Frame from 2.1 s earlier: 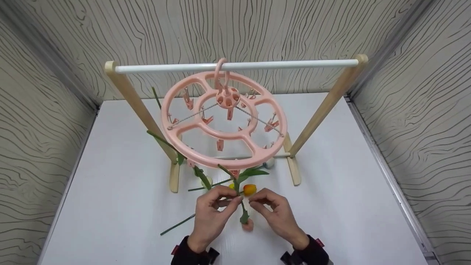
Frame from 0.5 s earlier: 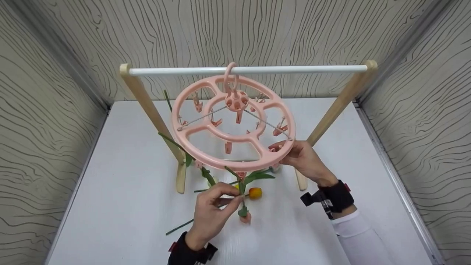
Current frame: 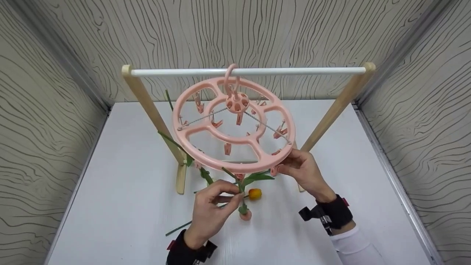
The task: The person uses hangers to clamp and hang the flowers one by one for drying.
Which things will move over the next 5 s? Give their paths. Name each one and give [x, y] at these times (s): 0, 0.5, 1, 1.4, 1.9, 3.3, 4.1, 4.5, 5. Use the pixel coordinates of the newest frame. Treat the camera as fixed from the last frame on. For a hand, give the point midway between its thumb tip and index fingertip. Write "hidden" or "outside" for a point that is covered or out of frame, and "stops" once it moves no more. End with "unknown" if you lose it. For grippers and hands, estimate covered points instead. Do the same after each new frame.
pink tulip: [242, 202] [241, 203] [239, 202] [239, 200] [239, 201] [227, 190] [234, 190] [259, 177] [259, 177]
orange tulip: [222, 205] [222, 205] [222, 205] [222, 205] [222, 205] [222, 205] [240, 225] [246, 229] [247, 225]
left hand: [248, 199] [247, 201] [244, 196] [245, 194] [246, 194] [233, 188] [237, 188] [239, 189] [239, 193]
right hand: [279, 167] [270, 181] [258, 188] [253, 188] [251, 190] [244, 218] [250, 224] [258, 228] [263, 225]

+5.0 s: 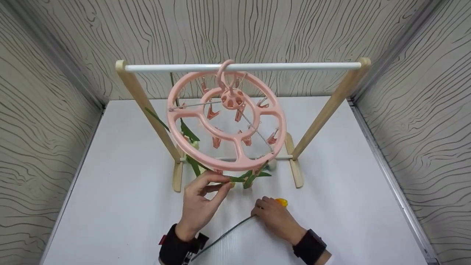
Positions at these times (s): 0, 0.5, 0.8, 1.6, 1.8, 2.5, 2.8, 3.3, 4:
orange tulip: [244, 221] [259, 204] [262, 196] [250, 195] [250, 198] [245, 200] [245, 201] [245, 198] [245, 203]
left hand: [236, 189] [232, 204] [233, 208] [254, 198] [253, 199] [250, 201] [249, 201] [250, 200] [251, 207]
right hand: [260, 221] [275, 211] [277, 206] [261, 209] [259, 211] [293, 163] [290, 139] [280, 142] [273, 161]

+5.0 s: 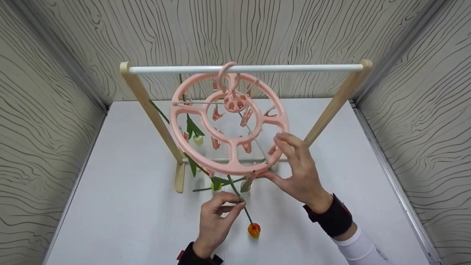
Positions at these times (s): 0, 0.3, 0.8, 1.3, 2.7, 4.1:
right hand: [272, 162] [288, 149] [289, 136] [276, 133] [283, 150] [278, 159]

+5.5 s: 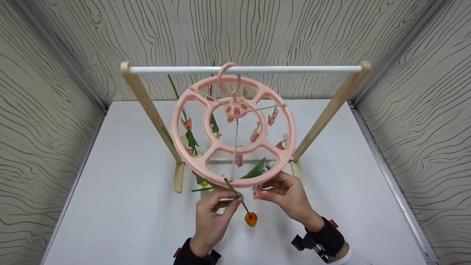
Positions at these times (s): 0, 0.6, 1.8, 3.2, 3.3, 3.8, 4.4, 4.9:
orange tulip: [242, 201] [242, 198] [237, 196] [227, 183] [229, 183] [229, 184] [229, 187] [233, 188]
pale blue tulip: [235, 180] [235, 180] [235, 180] [235, 179] [237, 181] [249, 196] [261, 203] [267, 210]
left hand: [247, 204] [247, 200] [243, 198] [235, 195] [236, 195] [236, 194] stops
right hand: [264, 191] [258, 193] [266, 192] [238, 188] [240, 188] [251, 200] [269, 209] [275, 216]

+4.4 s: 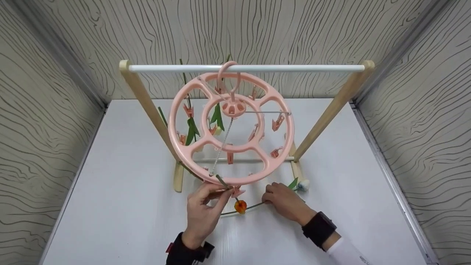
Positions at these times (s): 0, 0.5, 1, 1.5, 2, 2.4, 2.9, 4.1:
orange tulip: [233, 192] [237, 193] [253, 188] stops
pale blue tulip: [262, 203] [268, 211] [270, 211] [274, 209] [269, 206] [258, 210] [252, 210] [243, 207]
left hand: [238, 195] [240, 194] [241, 194] [238, 198] [250, 205] [258, 209] [255, 210] [246, 208]
right hand: [269, 209] [275, 217] [277, 216] [280, 216] [275, 212] [266, 219] [267, 216] [286, 143]

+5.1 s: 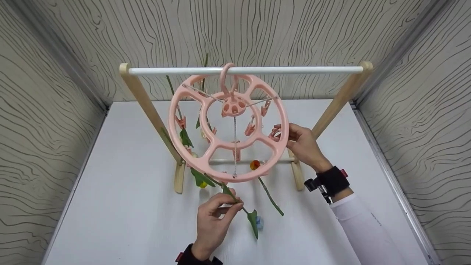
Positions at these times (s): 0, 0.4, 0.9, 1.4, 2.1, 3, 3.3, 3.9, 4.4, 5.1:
pale blue tulip: [243, 208] [242, 209] [243, 214] [246, 220] [251, 220] [260, 213] [259, 205] [258, 197] [258, 195] [257, 193]
left hand: [247, 209] [247, 212] [248, 218] [252, 223] [257, 229] [267, 220] [266, 210] [264, 205] [265, 201] [266, 202]
right hand: [282, 140] [284, 145] [287, 158] [289, 167] [287, 176] [283, 182] [282, 187] [279, 192] [275, 195] [271, 198]

